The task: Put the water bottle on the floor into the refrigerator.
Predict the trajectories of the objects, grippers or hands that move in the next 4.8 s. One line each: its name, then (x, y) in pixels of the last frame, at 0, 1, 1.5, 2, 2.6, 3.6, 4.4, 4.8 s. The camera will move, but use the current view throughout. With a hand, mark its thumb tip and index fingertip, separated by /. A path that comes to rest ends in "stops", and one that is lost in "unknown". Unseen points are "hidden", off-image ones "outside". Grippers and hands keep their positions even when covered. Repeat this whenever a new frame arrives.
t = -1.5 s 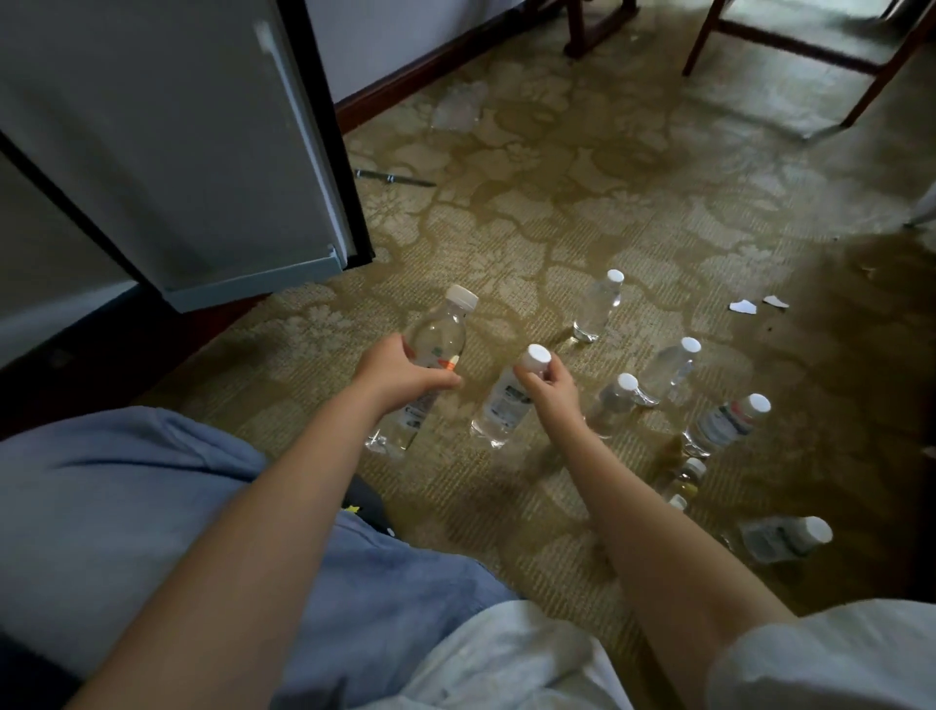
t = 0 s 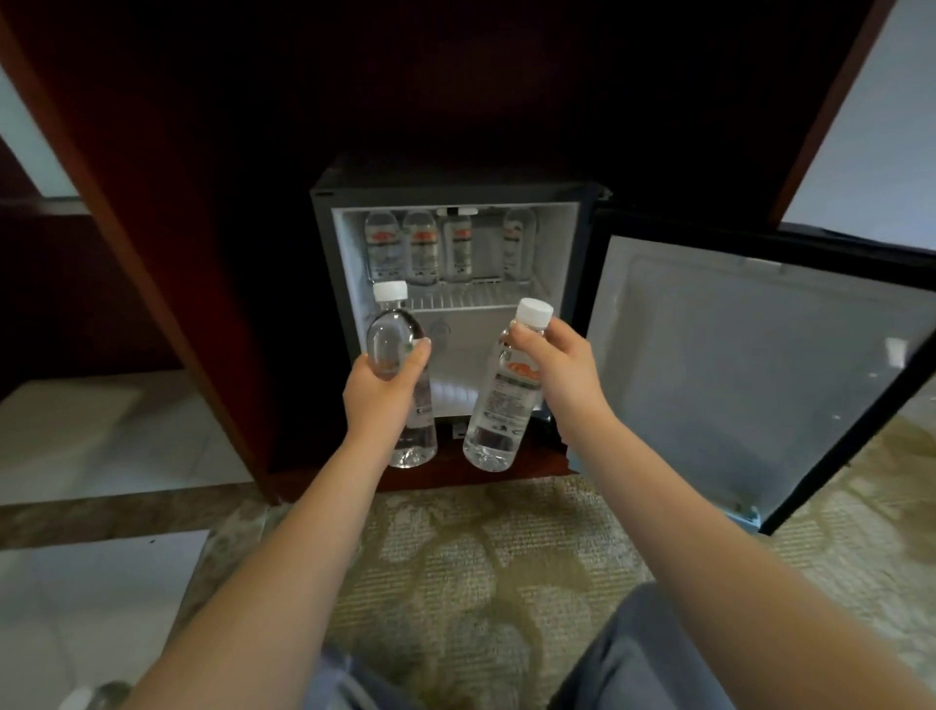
clear water bottle with white cap: (401, 378) (417, 343) (434, 345) (431, 352) (432, 352) (418, 377) (399, 349) (403, 344)
clear water bottle with white cap: (507, 388) (500, 250) (495, 250) (495, 246) stops
left hand: (423, 339)/(406, 359) (437, 323)/(423, 328) (450, 322)/(435, 329) (447, 330)/(432, 336) (453, 329)/(438, 340) (433, 393)/(402, 363) (368, 357)/(344, 342) (367, 361)/(342, 343)
right hand: (513, 325)/(508, 326) (491, 223)/(500, 213) (486, 229)/(506, 215) (477, 280)/(509, 279) (476, 277)/(499, 285) (405, 353)/(413, 347) (386, 329)/(401, 319) (402, 370)/(422, 367)

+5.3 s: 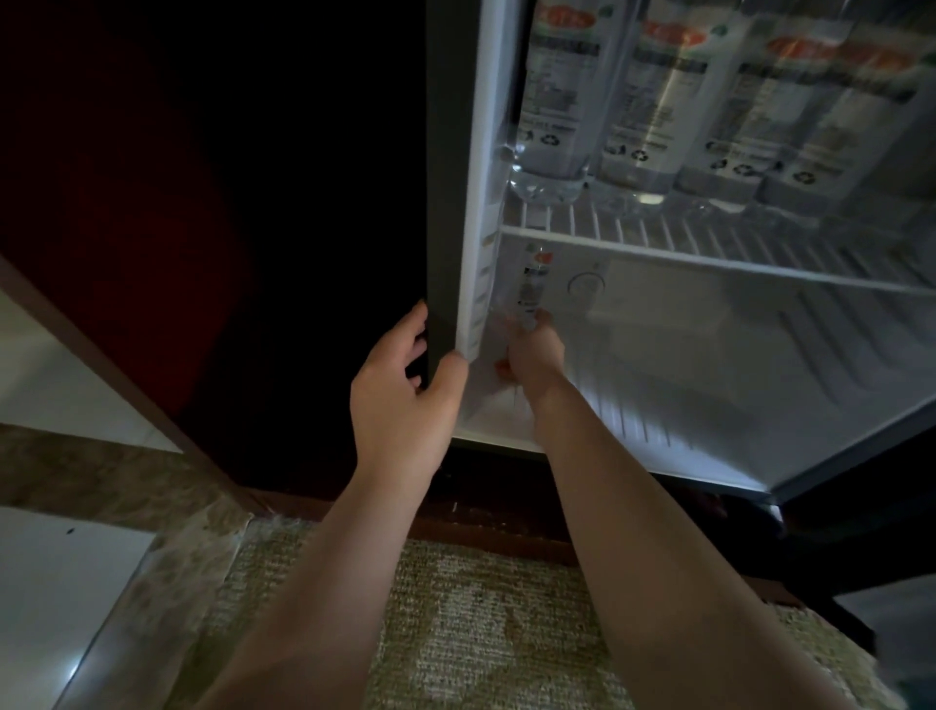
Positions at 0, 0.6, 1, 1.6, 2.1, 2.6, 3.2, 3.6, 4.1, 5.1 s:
left hand: (456, 344)/(420, 288) (460, 349)/(418, 296) (490, 432)/(477, 462) unknown
right hand: (506, 313)/(522, 315) (525, 330)/(526, 341) (562, 407)/(559, 423) unknown

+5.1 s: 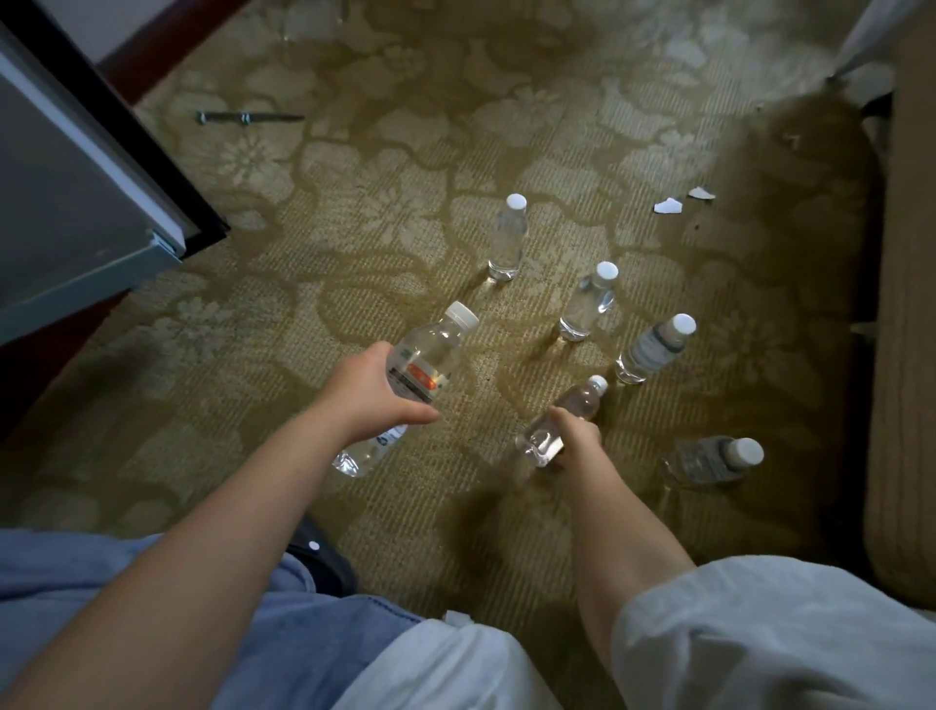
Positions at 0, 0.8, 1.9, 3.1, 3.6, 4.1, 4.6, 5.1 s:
clear water bottle with white cap: (405, 389) outside outside outside outside outside outside outside
clear water bottle with white cap: (562, 422) outside outside outside outside stops
left hand: (442, 414)/(407, 372) outside outside outside outside outside outside outside
right hand: (543, 411)/(553, 428) outside outside outside outside outside outside outside

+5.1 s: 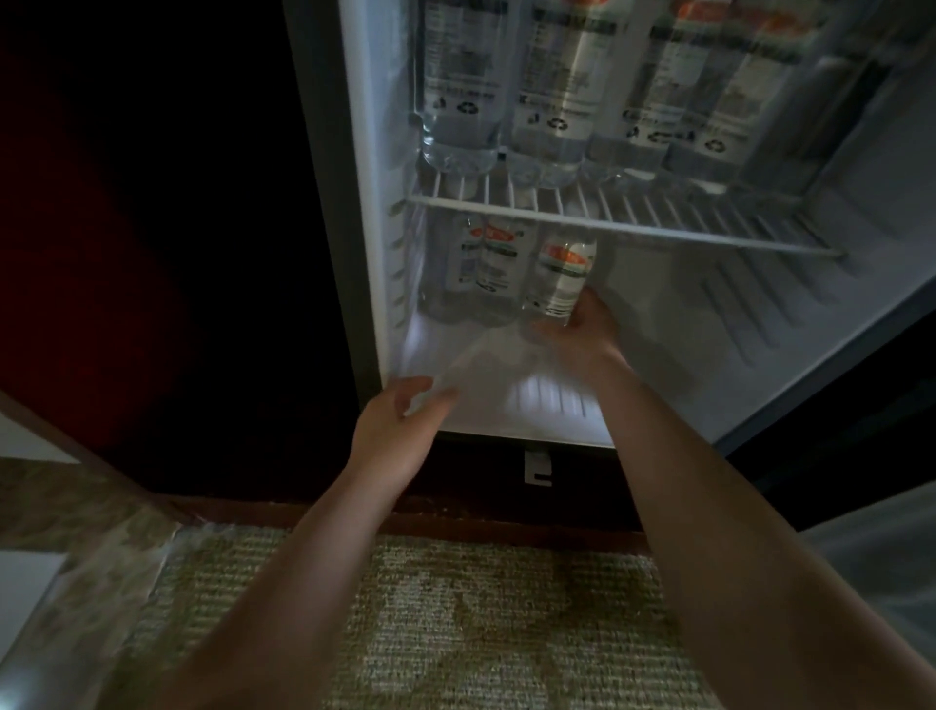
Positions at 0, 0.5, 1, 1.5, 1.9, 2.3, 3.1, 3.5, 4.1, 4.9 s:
left hand: (450, 377)/(433, 369) (456, 383)/(441, 379) (454, 386)/(438, 380) (479, 408)/(467, 419) (587, 472)/(545, 462) unknown
right hand: (521, 328)/(538, 299) (520, 302)/(545, 289) (534, 275)/(559, 253) (565, 350)/(561, 360) (645, 485)/(638, 482) outside unknown

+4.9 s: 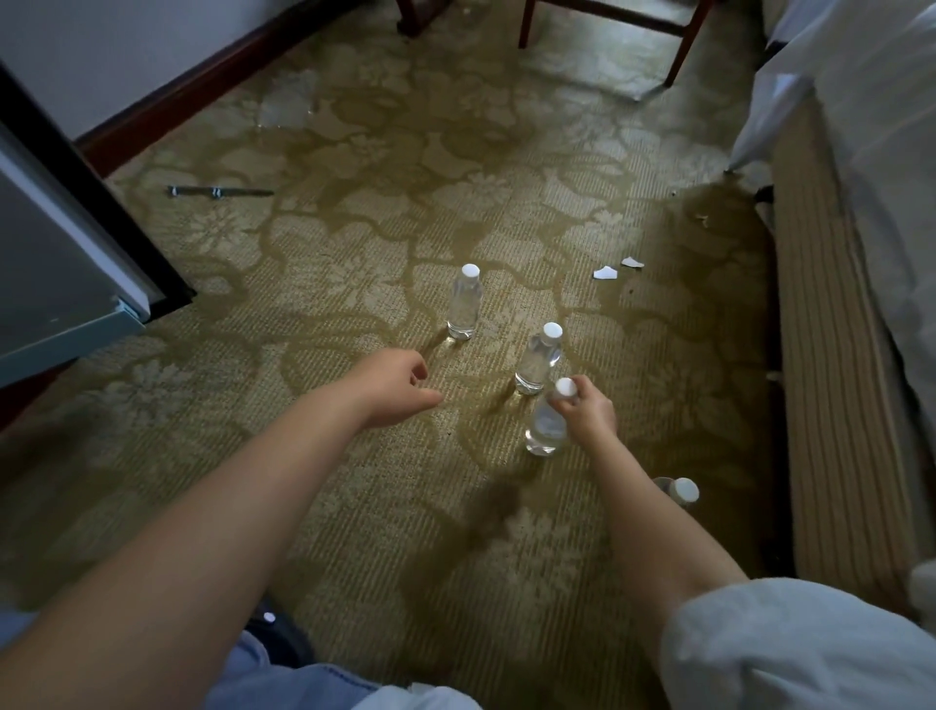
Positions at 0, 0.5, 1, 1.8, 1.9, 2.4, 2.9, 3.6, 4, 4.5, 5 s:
clear water bottle with white cap: (551, 417) (393, 419) (375, 439) (379, 441) (361, 441) (344, 454) (313, 451) outside outside outside outside
clear water bottle with white cap: (671, 493) (671, 493) (671, 493) (562, 496) (556, 503) (507, 531) (456, 522) outside outside outside outside
left hand: (445, 393)/(427, 372) (441, 436)/(411, 373) (427, 461)/(403, 426) (434, 469)/(401, 418) (415, 463)/(380, 411) (387, 465)/(360, 426) (356, 460)/(321, 416) outside outside outside outside
right hand: (547, 394)/(559, 386) (410, 330)/(410, 344) (516, 385)/(518, 393) (579, 435)/(573, 448) (553, 429)/(552, 442) (492, 537)/(513, 513) (441, 531)/(466, 495) outside outside outside outside

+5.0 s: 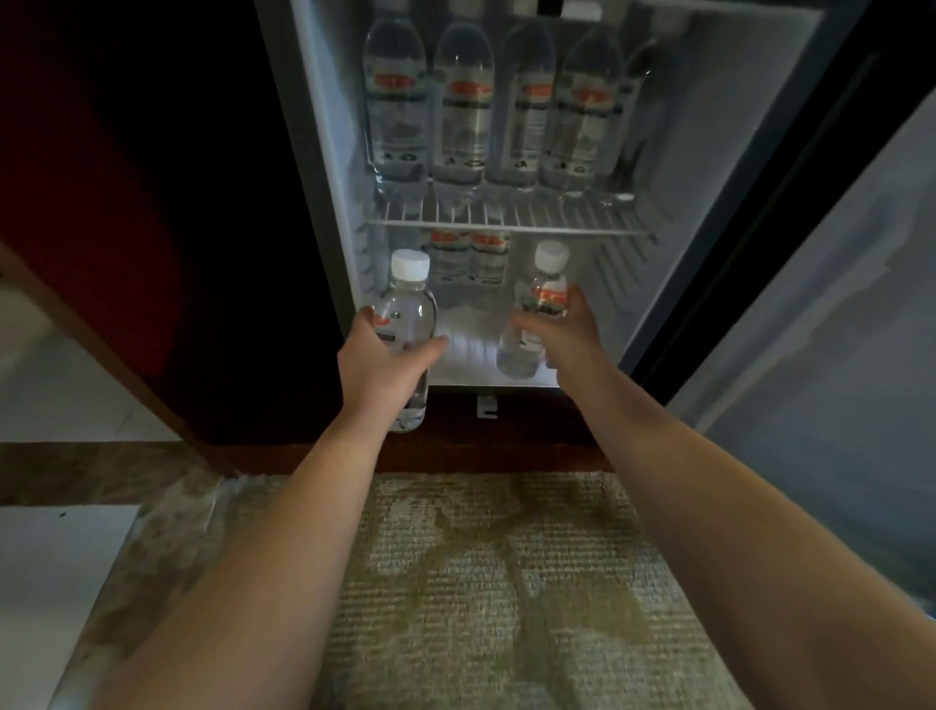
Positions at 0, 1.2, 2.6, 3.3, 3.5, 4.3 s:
clear water bottle with white cap: (404, 340) (424, 338) (557, 279) (564, 270) stops
clear water bottle with white cap: (534, 310) (528, 258) stops
left hand: (445, 332)/(397, 314) (458, 331)/(422, 320) (478, 378)/(449, 357) (471, 389)/(447, 362) (470, 387)/(449, 364) (471, 346)/(452, 338)
right hand: (509, 314)/(537, 291) (528, 280)/(541, 270) (534, 312)/(561, 292) (540, 310)/(572, 309) (542, 288)/(572, 287) (511, 329)/(509, 332)

